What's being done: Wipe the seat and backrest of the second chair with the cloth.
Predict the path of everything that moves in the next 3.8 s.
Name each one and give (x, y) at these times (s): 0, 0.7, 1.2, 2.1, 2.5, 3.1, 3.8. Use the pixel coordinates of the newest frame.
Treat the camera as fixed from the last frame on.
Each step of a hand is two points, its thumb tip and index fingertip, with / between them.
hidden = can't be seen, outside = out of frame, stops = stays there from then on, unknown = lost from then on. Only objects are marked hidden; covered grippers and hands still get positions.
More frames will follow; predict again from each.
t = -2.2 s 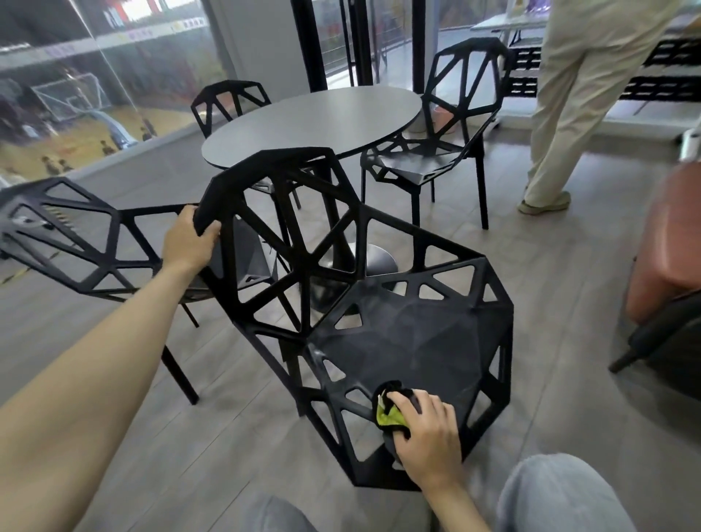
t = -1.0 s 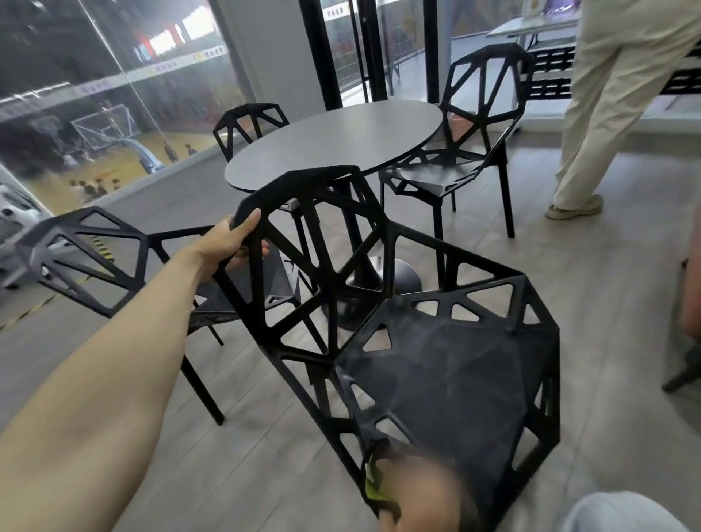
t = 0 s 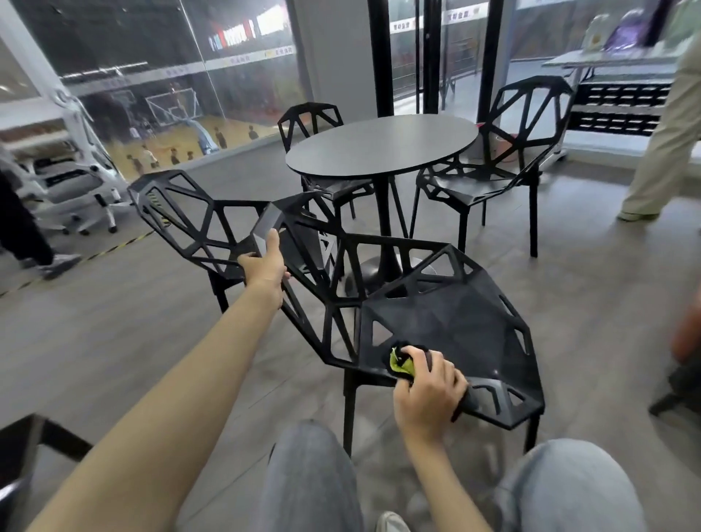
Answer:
black and yellow-green cloth: (407, 362) (500, 289) (409, 259) (408, 259) (504, 278) (576, 247) (590, 195)
black lattice chair: (400, 318) (435, 304) (448, 300) (460, 299) (449, 316) (460, 310) (464, 287)
left hand: (272, 230)/(255, 253) (329, 240)/(331, 255) (341, 191)/(350, 207) (361, 219)/(349, 218) (388, 257)/(370, 249) (407, 233)/(404, 253) (462, 224)/(436, 230)
right hand: (410, 387)/(407, 357) (508, 303)/(498, 282) (409, 264)/(409, 245) (410, 265)/(409, 249) (518, 294)/(510, 266) (585, 271)/(579, 236) (613, 190)/(584, 181)

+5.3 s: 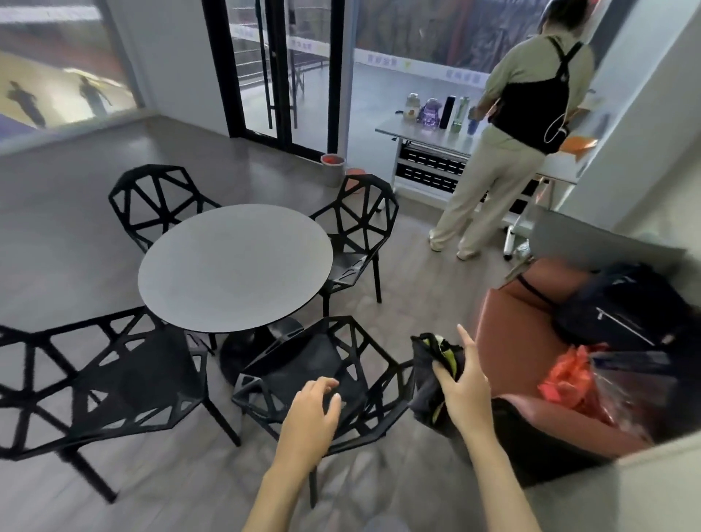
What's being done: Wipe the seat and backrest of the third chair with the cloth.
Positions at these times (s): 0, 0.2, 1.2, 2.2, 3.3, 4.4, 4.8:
black and yellow-green cloth: (434, 378) (452, 361) (450, 229) (383, 192) (374, 194) (384, 249) (390, 266)
black lattice chair: (350, 241) (350, 241) (350, 241) (350, 241) (350, 226) (355, 246) (369, 245)
left hand: (336, 394)/(340, 384) (367, 377)/(370, 369) (403, 230)/(403, 228) (359, 214)/(358, 213) (368, 262)/(352, 265) (327, 274)/(325, 286) (343, 280)/(339, 291)
right hand: (436, 363)/(458, 326) (455, 348)/(475, 320) (447, 226)/(447, 218) (385, 197)/(386, 191) (379, 192)/(375, 189) (390, 249)/(385, 246) (394, 262)/(391, 262)

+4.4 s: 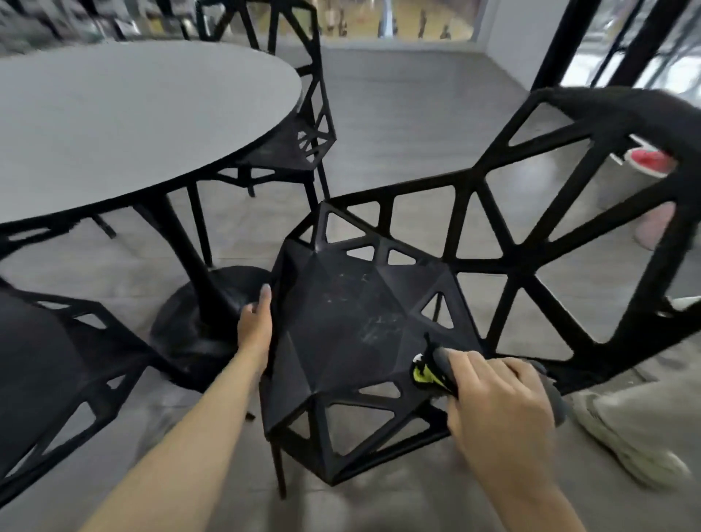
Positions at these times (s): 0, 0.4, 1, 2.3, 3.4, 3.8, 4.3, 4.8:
black and yellow-green cloth: (440, 371) (388, 437) (486, 396) (412, 314) (428, 290) (372, 270) (421, 295) (340, 321)
black lattice chair: (427, 296) (447, 322) (412, 326) (412, 305) stops
left hand: (270, 285)/(269, 307) (249, 325)/(263, 342) (285, 429)/(311, 432) (293, 345)/(272, 308) (304, 326)/(278, 296) (297, 327)/(278, 293) (290, 340)/(285, 295) (289, 340)/(288, 295)
right hand: (464, 392)/(455, 369) (415, 444)/(404, 434) (526, 396)/(495, 381) (415, 334)/(420, 304) (449, 315)/(436, 279) (402, 290)/(375, 256) (433, 303)/(423, 282) (357, 334)/(349, 299)

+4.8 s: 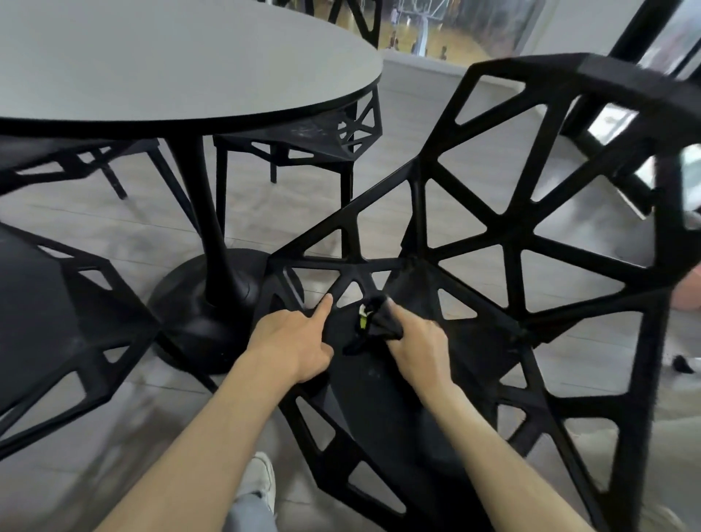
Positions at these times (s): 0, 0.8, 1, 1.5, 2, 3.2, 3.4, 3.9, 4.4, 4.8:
black and yellow-green cloth: (376, 321) (318, 346) (395, 301) (286, 377) (370, 426) outside outside (289, 423) (276, 394) (319, 445)
left hand: (327, 333)/(329, 283) (308, 279)/(285, 239) (301, 270)/(285, 239) (288, 263)/(285, 240) (286, 267)/(281, 244) (278, 273)/(275, 253) (274, 267)/(289, 263) (259, 246)/(278, 250) (265, 253)/(280, 267) (301, 278)/(296, 270)
right hand: (394, 339)/(389, 300) (338, 362)/(319, 319) (413, 329)/(407, 285) (305, 397)/(284, 351) (381, 470)/(381, 405) outside outside/(352, 528) (316, 463)/(268, 423) (303, 398)/(271, 363) (348, 455)/(311, 415)

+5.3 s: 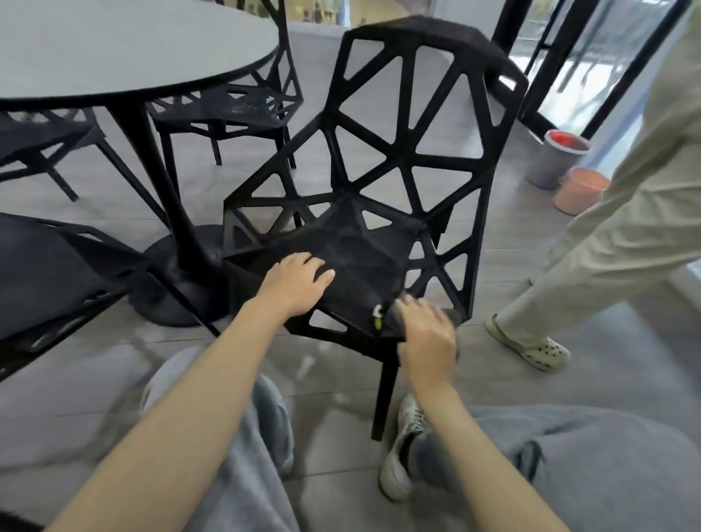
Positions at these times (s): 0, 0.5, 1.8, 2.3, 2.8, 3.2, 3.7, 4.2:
black and yellow-green cloth: (392, 320) (405, 317) (398, 244) (398, 269) (401, 251) (410, 307) (401, 273) (382, 305)
left hand: (329, 270)/(320, 262) (330, 269)/(319, 260) (361, 266)/(352, 256) (363, 265)/(354, 258) (355, 264)/(343, 257) (350, 266)/(339, 257) (346, 267)/(337, 257) (298, 260)/(291, 244)
right hand: (408, 362)/(398, 313) (416, 353)/(403, 307) (418, 246)/(410, 240) (418, 272)/(407, 266) (421, 253)/(418, 251) (435, 335)/(424, 315) (423, 287)/(408, 269) (405, 330)/(393, 316)

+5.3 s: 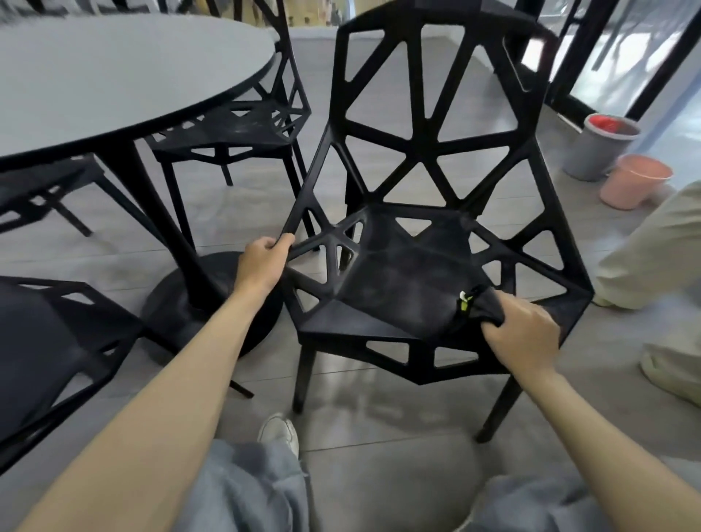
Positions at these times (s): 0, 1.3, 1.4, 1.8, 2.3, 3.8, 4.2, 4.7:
black and yellow-green cloth: (480, 308) (273, 349) (264, 346) (307, 292) (307, 308) (358, 294) (346, 257) (352, 240)
black lattice chair: (427, 236) (414, 258) (412, 258) (410, 258) (408, 254) (415, 252) (423, 251) (423, 250)
left hand: (291, 235)/(291, 250) (263, 254)/(268, 289) (261, 256)/(269, 290) (266, 254)/(259, 283) (269, 248)/(255, 283) (304, 219)/(280, 205) (302, 212)/(288, 201) (315, 230)/(282, 203)
right hand: (493, 319)/(488, 299) (294, 367)/(281, 322) (287, 360)/(272, 314) (327, 313)/(319, 279) (333, 329)/(311, 297) (377, 303)/(373, 293) (359, 278)/(352, 263) (363, 254)/(359, 244)

